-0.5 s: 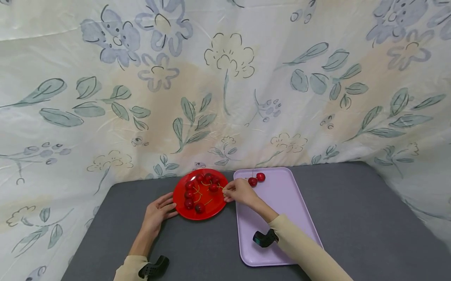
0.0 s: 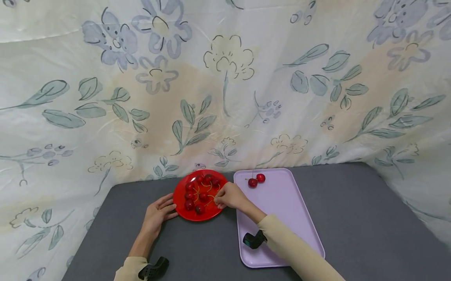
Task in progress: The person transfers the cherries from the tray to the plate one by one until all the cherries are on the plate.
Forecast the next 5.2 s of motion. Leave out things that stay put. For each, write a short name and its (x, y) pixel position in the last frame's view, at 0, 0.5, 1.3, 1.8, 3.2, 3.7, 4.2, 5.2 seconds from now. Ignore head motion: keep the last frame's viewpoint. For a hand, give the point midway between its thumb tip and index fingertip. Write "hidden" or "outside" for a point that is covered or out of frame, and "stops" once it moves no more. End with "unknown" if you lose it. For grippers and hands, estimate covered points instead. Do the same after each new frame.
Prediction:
red cherry: (252, 183) (252, 183) (252, 183) (252, 183) (253, 180) (241, 183) (226, 196) (203, 200)
right hand: (215, 202) (216, 196) (239, 173) (255, 166) (256, 169) (248, 175) (232, 186) (211, 201)

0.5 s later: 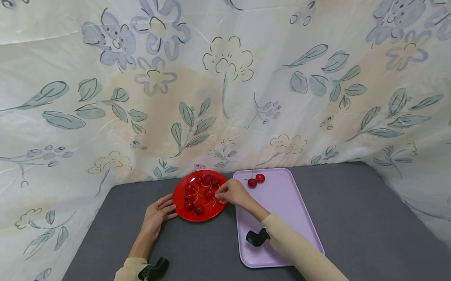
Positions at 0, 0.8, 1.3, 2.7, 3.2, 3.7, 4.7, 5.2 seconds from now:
red cherry: (252, 183) (252, 183) (252, 183) (253, 181) (241, 184) (226, 197) (203, 201) (199, 201)
right hand: (216, 197) (239, 174) (255, 167) (256, 169) (248, 176) (232, 187) (211, 203) (210, 203)

